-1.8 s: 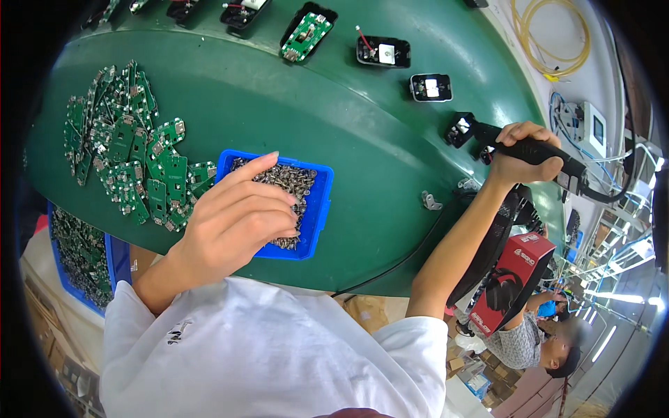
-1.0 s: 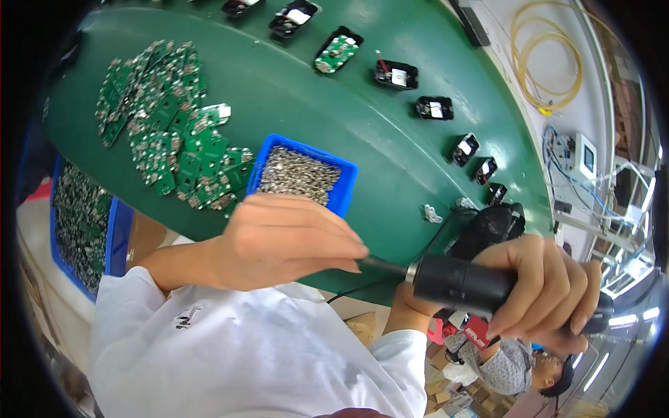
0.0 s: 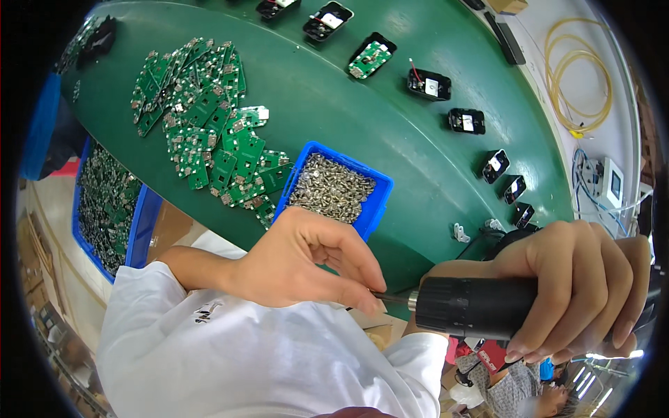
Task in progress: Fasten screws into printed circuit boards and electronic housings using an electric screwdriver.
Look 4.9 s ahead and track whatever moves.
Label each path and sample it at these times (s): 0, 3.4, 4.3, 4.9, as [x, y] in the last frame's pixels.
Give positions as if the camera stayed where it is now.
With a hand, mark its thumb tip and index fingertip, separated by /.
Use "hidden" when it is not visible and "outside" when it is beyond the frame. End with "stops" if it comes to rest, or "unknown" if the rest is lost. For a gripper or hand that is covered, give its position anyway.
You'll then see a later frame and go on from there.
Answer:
black electric screwdriver: [507, 308] [585, 289] [569, 231] [558, 206]
green circuit board: hidden [461, 118] [474, 129] [474, 129]
small silver screw: [376, 296] [551, 199] hidden hidden
left hand: [360, 316]/[371, 289] [451, 111]/[446, 90] [330, 212]/[336, 213] [332, 214]/[339, 217]
right hand: [611, 361]/[620, 328] [590, 397]/[622, 363] unknown

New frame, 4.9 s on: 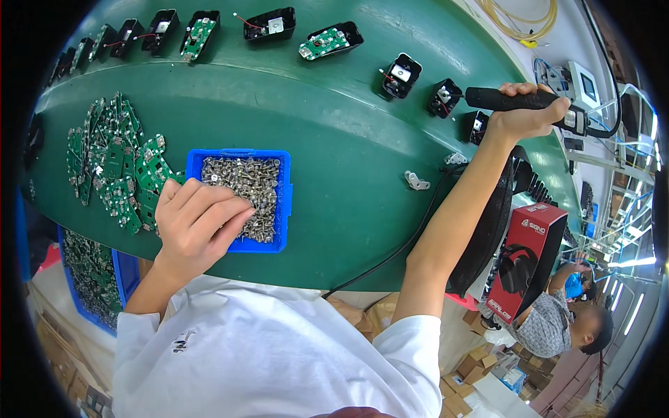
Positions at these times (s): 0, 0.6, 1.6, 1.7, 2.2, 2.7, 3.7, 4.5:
black electric screwdriver: [523, 104] [505, 94] [399, 291] [392, 291] [347, 286] [325, 265] [351, 279] [351, 273]
black plastic housing with wires: [444, 97] [431, 90] [294, 286] [291, 303] [291, 288] [293, 287] stops
left hand: [243, 204]/[245, 205] [293, 131]/[313, 106] [269, 308]/[277, 276] [262, 315]/[267, 281] [266, 299]/[263, 254] [269, 301]/[267, 252] [274, 298]/[274, 252] [275, 307]/[273, 252]
right hand: [567, 106]/[538, 86] [544, 92]/[512, 74] [474, 329]/[482, 275] [461, 336]/[479, 282] [395, 292]/[404, 258] [342, 285]/[380, 227] [385, 296]/[409, 266] [393, 283]/[407, 250]

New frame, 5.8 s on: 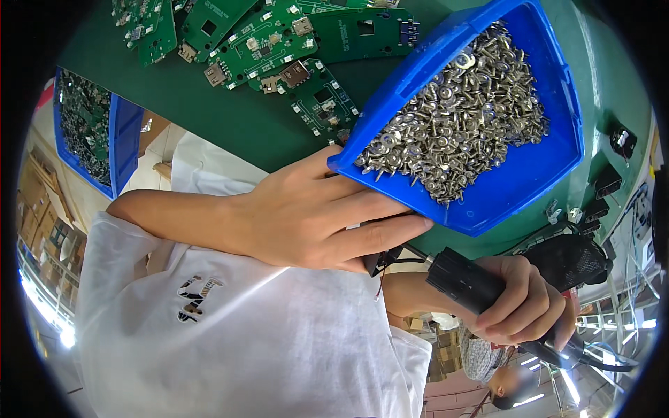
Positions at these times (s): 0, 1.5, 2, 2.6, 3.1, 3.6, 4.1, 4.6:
black electric screwdriver: [497, 303] [514, 283] [516, 290] [521, 305] [523, 313] [524, 321] [529, 327] [518, 326]
black plastic housing with wires: [385, 251] [387, 264] [386, 271] [395, 262] [394, 265] [399, 244] [406, 222] [405, 232]
small silver screw: hidden hidden hidden hidden hidden [430, 293] [439, 305] [429, 267]
left hand: [374, 243]/[422, 219] [365, 274]/[415, 228] [368, 280]/[417, 229] [364, 265]/[418, 229] [362, 267]/[417, 236] [380, 242]/[422, 230] [378, 218]/[405, 211] [377, 228]/[412, 216]
right hand: [541, 344]/[561, 343] [555, 316]/[579, 310] [566, 323]/[586, 311] [564, 344]/[582, 341] unknown

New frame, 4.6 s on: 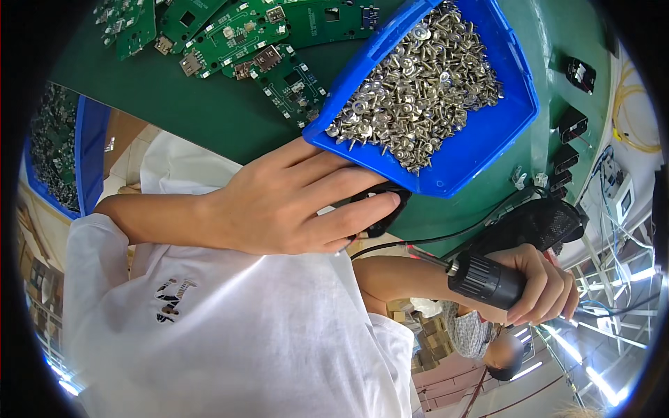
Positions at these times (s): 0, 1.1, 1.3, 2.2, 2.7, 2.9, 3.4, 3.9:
black electric screwdriver: [506, 286] [489, 272] [489, 272] [490, 272] [494, 264] [493, 262] [496, 254] [488, 279]
black plastic housing with wires: [376, 210] [372, 221] stops
left hand: [349, 211]/[381, 191] [344, 240]/[377, 207] [345, 239]/[374, 209] [346, 231]/[357, 214] [348, 230]/[357, 215] [349, 227]/[357, 216] [348, 224]/[352, 217] [344, 230]/[350, 216]
right hand: [558, 322]/[569, 314] [552, 304]/[556, 315] [553, 305]/[558, 314] [546, 315]/[566, 303] [558, 307]/[573, 287] [556, 315]/[573, 283] [559, 293]/[579, 270] [541, 314]/[568, 311]

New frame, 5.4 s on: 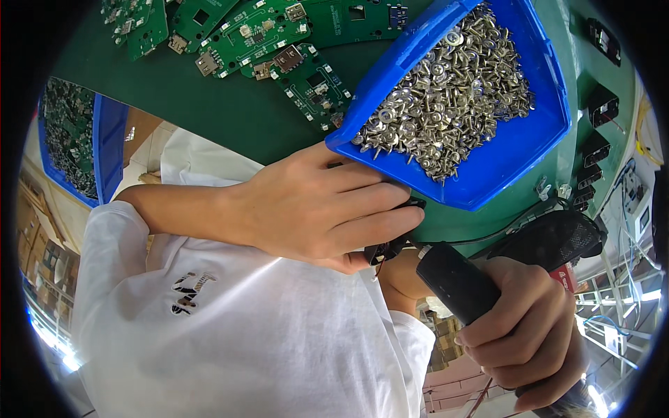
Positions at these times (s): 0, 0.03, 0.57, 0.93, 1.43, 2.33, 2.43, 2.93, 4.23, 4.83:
black electric screwdriver: [497, 322] [498, 322] [494, 322] [500, 318] [496, 319] [498, 313] [498, 313] [510, 310] [504, 310] [533, 283]
black plastic housing with wires: [393, 232] [393, 232] [392, 232] [392, 232] [394, 231] [396, 230] [397, 231] [396, 231] [397, 229] [224, 355]
left hand: [379, 250]/[411, 211] [379, 250]/[411, 211] [377, 251]/[412, 210] [379, 251]/[412, 209] [377, 242]/[412, 214] [385, 248]/[414, 216] [383, 246]/[415, 215] [365, 242]/[414, 206] [372, 242]/[416, 206] [264, 367]/[434, 376]
right hand: [509, 396]/[519, 406] [511, 395]/[524, 403] outside/[538, 399] [532, 417]/[552, 386] [518, 375]/[538, 375] [520, 385]/[534, 371] [520, 399]/[536, 374] [529, 393]/[554, 367] [521, 398]/[545, 373] [535, 348]/[568, 304]

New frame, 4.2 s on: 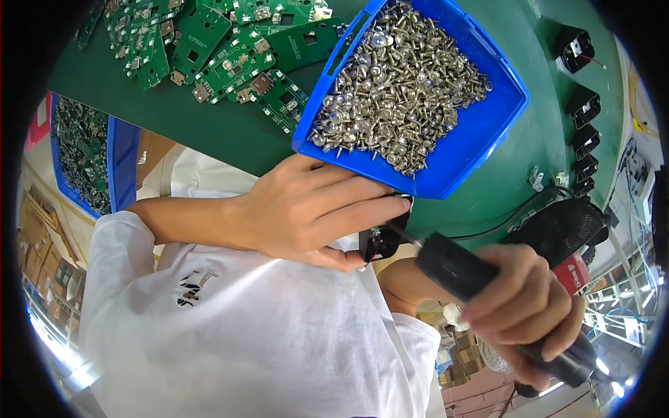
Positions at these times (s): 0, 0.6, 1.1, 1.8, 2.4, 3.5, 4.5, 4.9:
black electric screwdriver: [500, 303] [532, 275] [540, 278] [556, 287] hidden [577, 390] hidden hidden
black plastic housing with wires: [384, 230] [190, 317] hidden hidden hidden hidden hidden hidden
left hand: [363, 245]/[399, 205] [236, 333]/[316, 289] unknown
right hand: [527, 398]/[549, 367] [543, 345]/[572, 293] [540, 334]/[567, 276] [549, 331]/[566, 280] unknown

